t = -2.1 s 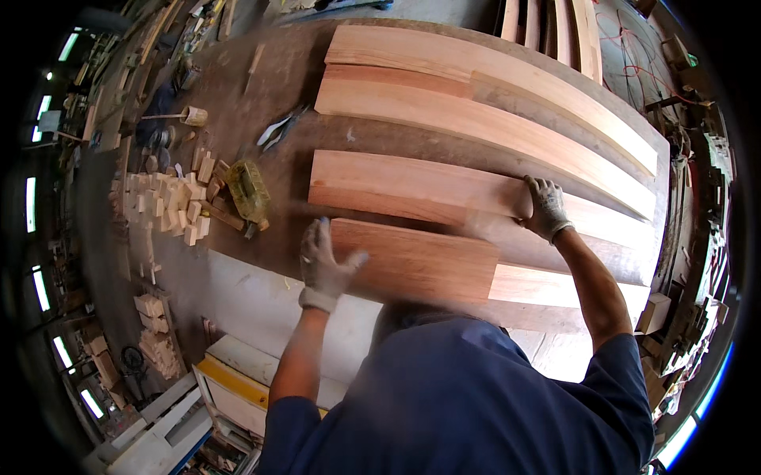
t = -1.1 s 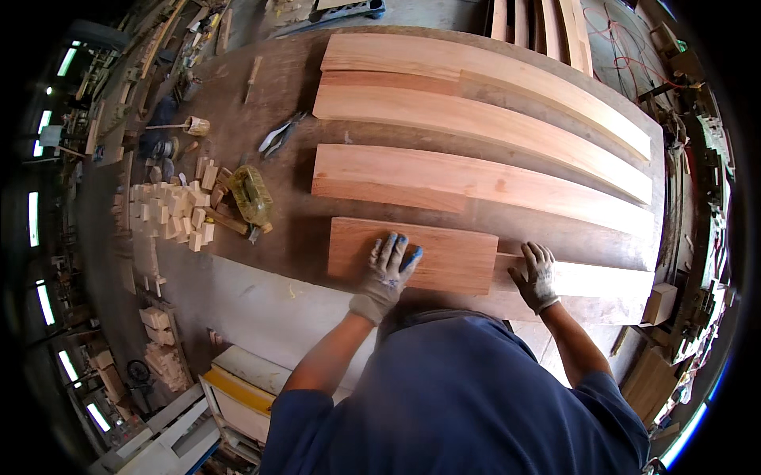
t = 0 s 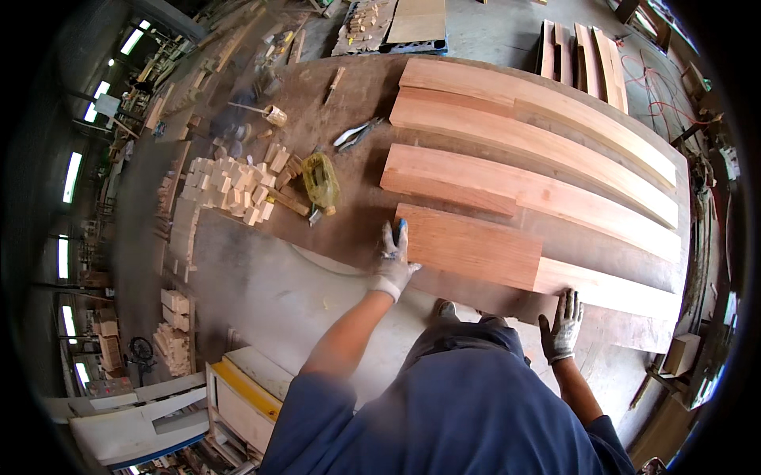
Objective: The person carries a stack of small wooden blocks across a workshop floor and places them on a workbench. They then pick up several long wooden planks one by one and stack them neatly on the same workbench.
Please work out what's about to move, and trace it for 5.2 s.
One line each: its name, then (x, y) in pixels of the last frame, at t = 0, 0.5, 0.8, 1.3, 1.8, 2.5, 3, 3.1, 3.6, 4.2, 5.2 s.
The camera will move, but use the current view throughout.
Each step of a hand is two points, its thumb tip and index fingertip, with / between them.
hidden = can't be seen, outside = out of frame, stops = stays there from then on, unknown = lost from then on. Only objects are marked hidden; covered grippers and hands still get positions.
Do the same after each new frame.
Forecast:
left hand: (417, 267)/(400, 221) (407, 268)/(386, 230) (411, 312)/(395, 289) (461, 359)/(465, 346) (532, 369)/(525, 363) (584, 365)/(578, 358) (609, 370)/(602, 367) (612, 370)/(606, 367) (646, 337)/(640, 336) (668, 291)/(661, 293) (668, 243)/(664, 246)
right hand: (543, 318)/(565, 293) (513, 396)/(519, 397) (514, 413)/(510, 415) (538, 440)/(532, 441) (549, 445)/(542, 446) (606, 433)/(598, 436) (672, 386)/(666, 388) (678, 374)/(673, 376) (704, 326)/(698, 333) (712, 254)/(709, 259) (704, 174)/(703, 180)

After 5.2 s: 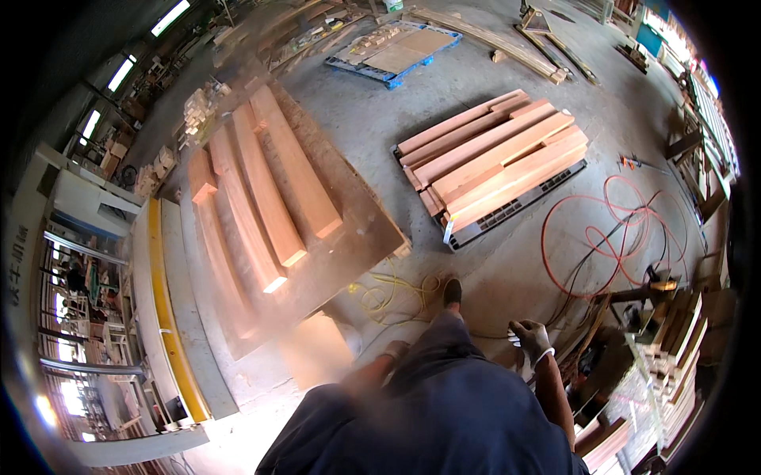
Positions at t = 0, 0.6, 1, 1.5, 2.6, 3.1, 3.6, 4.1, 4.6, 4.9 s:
left hand: (411, 349)/(410, 350) (431, 306)/(427, 307) (441, 315)/(435, 319) (456, 313)/(451, 312) (532, 205)/(523, 209) (584, 158)/(582, 162) (588, 138)/(583, 140) (591, 102)/(589, 105) (620, 97)/(616, 100) (616, 85)/(615, 90)
right hand: (511, 323)/(509, 331) (526, 274)/(528, 282) (540, 254)/(542, 263) (567, 259)/(569, 269) (620, 238)/(618, 250) (643, 142)/(640, 150) (652, 153)/(651, 160) (655, 150)/(655, 155) (648, 75)/(649, 76) (641, 70)/(642, 71)

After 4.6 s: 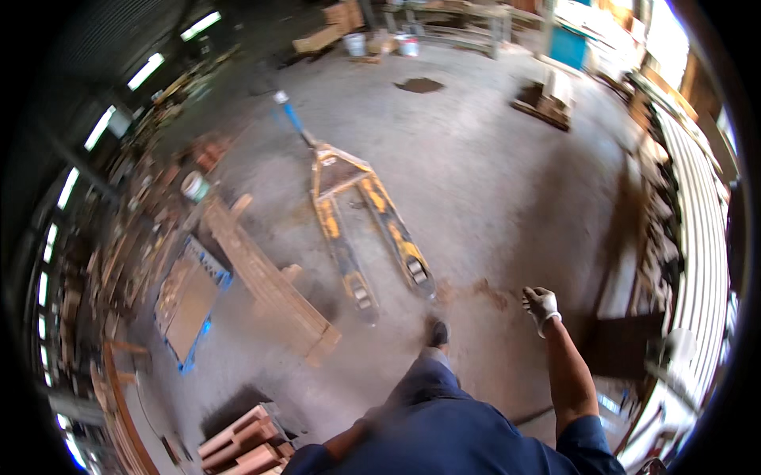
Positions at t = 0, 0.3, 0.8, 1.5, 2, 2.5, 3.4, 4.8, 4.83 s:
left hand: (390, 420)/(385, 419) (414, 358)/(414, 361) (417, 234)/(415, 241) (424, 196)/(426, 202) (360, 142)/(360, 140) (352, 134)/(351, 138) (281, 118)/(279, 119) (258, 95)/(257, 97) (259, 94)/(259, 95)
right hand: (521, 295)/(520, 302) (514, 254)/(515, 260) (526, 241)/(528, 246) (453, 121)/(457, 124) (445, 121)/(452, 125) (364, 86)/(369, 88) (341, 92)/(346, 92) (287, 73)/(290, 74) (287, 71)/(290, 72)

